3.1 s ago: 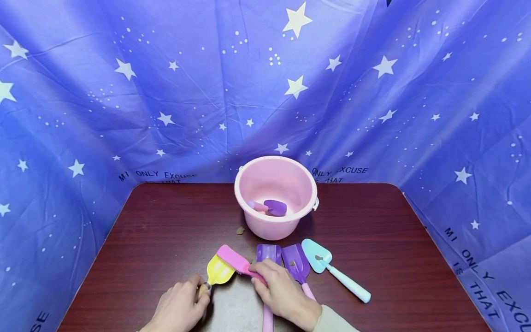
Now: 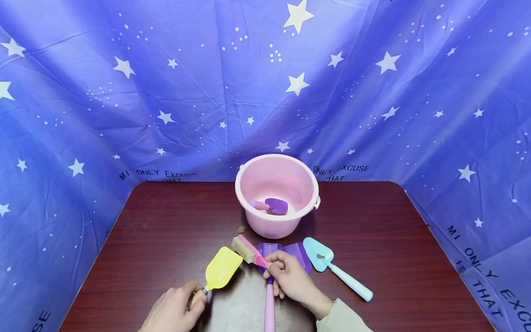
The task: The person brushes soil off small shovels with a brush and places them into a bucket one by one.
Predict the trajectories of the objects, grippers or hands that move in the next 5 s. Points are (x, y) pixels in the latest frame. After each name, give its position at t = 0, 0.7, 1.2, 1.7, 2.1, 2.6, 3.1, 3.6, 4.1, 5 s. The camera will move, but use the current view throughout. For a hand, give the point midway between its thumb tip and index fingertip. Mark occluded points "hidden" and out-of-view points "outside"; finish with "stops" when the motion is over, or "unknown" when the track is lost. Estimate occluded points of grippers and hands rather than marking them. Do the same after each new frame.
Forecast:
yellow shovel with wooden handle: (216, 278) (218, 273) (219, 275) (218, 276) (217, 279) (212, 273) (201, 262) (198, 247) (197, 225) (217, 202)
pink scrub brush: (256, 256) (245, 283) (251, 279) (254, 263) (259, 259) (267, 260) (279, 260) (291, 260) (301, 261) (313, 256)
left hand: (208, 300) (210, 297) (212, 298) (211, 300) (211, 302) (205, 296) (193, 284) (187, 268) (185, 246) (202, 221)
right hand: (271, 266) (256, 288) (260, 282) (270, 272) (277, 268) (286, 269) (299, 271) (313, 271) (322, 272) (335, 270)

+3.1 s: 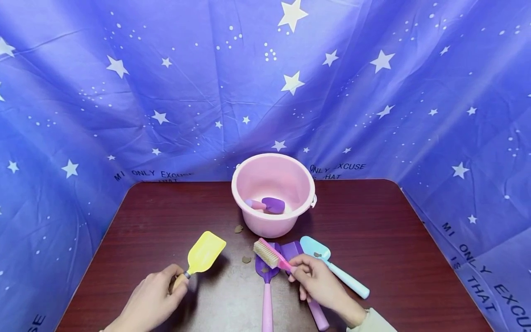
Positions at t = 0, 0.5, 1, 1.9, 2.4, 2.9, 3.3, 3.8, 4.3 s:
yellow shovel with wooden handle: (197, 263) (194, 248) (193, 226) (213, 202) (225, 190) (239, 184) (251, 185) (261, 188) (259, 192)
pink scrub brush: (276, 259) (288, 259) (298, 259) (310, 255) (314, 255) stops
left hand: (189, 285) (184, 269) (181, 246) (198, 222) (209, 209) (226, 200) (241, 194) (254, 188) (257, 186)
right hand: (296, 269) (309, 270) (319, 271) (332, 268) (336, 268) stops

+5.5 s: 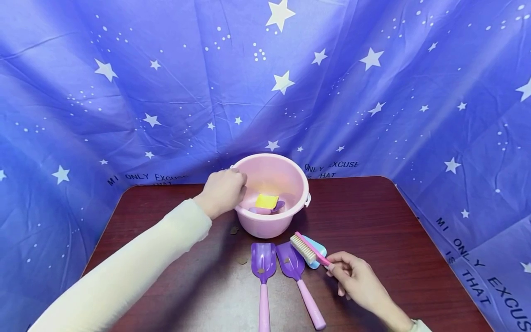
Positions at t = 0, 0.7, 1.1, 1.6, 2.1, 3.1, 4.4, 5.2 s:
left hand: (248, 188) (234, 213) (235, 240) (243, 271) (257, 293) (273, 304) (268, 307) (258, 311)

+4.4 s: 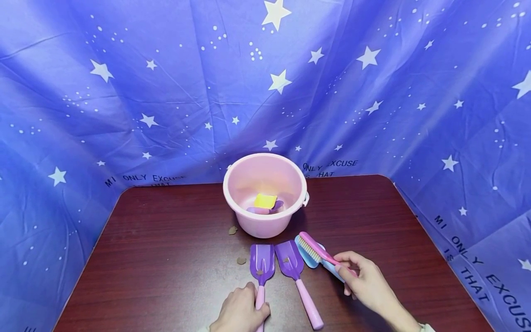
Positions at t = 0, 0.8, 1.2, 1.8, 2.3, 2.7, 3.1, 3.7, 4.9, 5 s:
pink scrub brush: (320, 252) (319, 252) (317, 254) (311, 254) (304, 256) (291, 261) (273, 263) (249, 270) (241, 267) (241, 266)
purple shovel with pink handle: (261, 281) (256, 287) (249, 285) (236, 278) (235, 280) (232, 275) (229, 273) (226, 273) (213, 273) (211, 273)
left hand: (266, 307) (256, 311) (248, 310) (231, 299) (226, 292) (223, 287) (220, 286) (217, 284) (203, 287) (201, 288)
right hand: (342, 265) (341, 266) (339, 266) (332, 267) (324, 268) (310, 271) (293, 275) (266, 282) (256, 279) (257, 277)

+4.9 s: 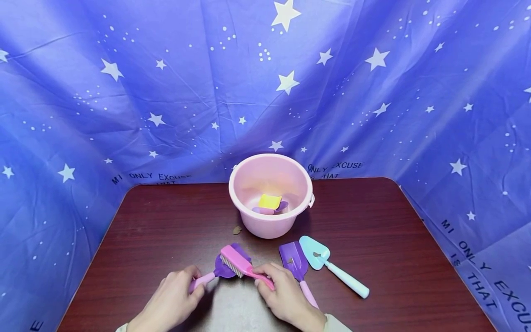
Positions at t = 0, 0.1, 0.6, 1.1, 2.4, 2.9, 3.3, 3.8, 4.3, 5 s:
pink scrub brush: (246, 267) (246, 266) (248, 261) (230, 274) (242, 263) (247, 259) (251, 256) (251, 259) (244, 273) (233, 283)
purple shovel with pink handle: (218, 272) (216, 272) (213, 273) (212, 272) (206, 274) (202, 273) (196, 271) (197, 265) (202, 264) (206, 268)
left hand: (208, 286) (206, 287) (203, 287) (201, 286) (197, 288) (190, 289) (184, 286) (184, 282) (190, 280) (194, 284)
right hand: (261, 279) (262, 277) (262, 273) (246, 287) (257, 273) (261, 269) (266, 267) (266, 271) (257, 279) (247, 288)

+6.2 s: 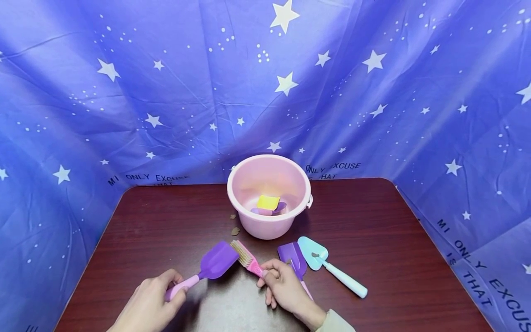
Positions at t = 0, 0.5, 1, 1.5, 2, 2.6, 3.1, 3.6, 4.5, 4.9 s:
pink scrub brush: (251, 263) (235, 286) (239, 283) (250, 273) (252, 267) (260, 268) (270, 269) (281, 266) (301, 258) (304, 258)
purple shovel with pink handle: (203, 273) (209, 271) (208, 270) (206, 273) (200, 272) (193, 266) (188, 255) (184, 242) (202, 210) (217, 206)
left hand: (189, 291) (196, 288) (197, 289) (192, 291) (185, 290) (177, 282) (171, 272) (165, 259) (185, 224) (203, 218)
right hand: (266, 273) (248, 291) (251, 288) (262, 280) (270, 278) (279, 280) (292, 281) (304, 279) (322, 272) (326, 271)

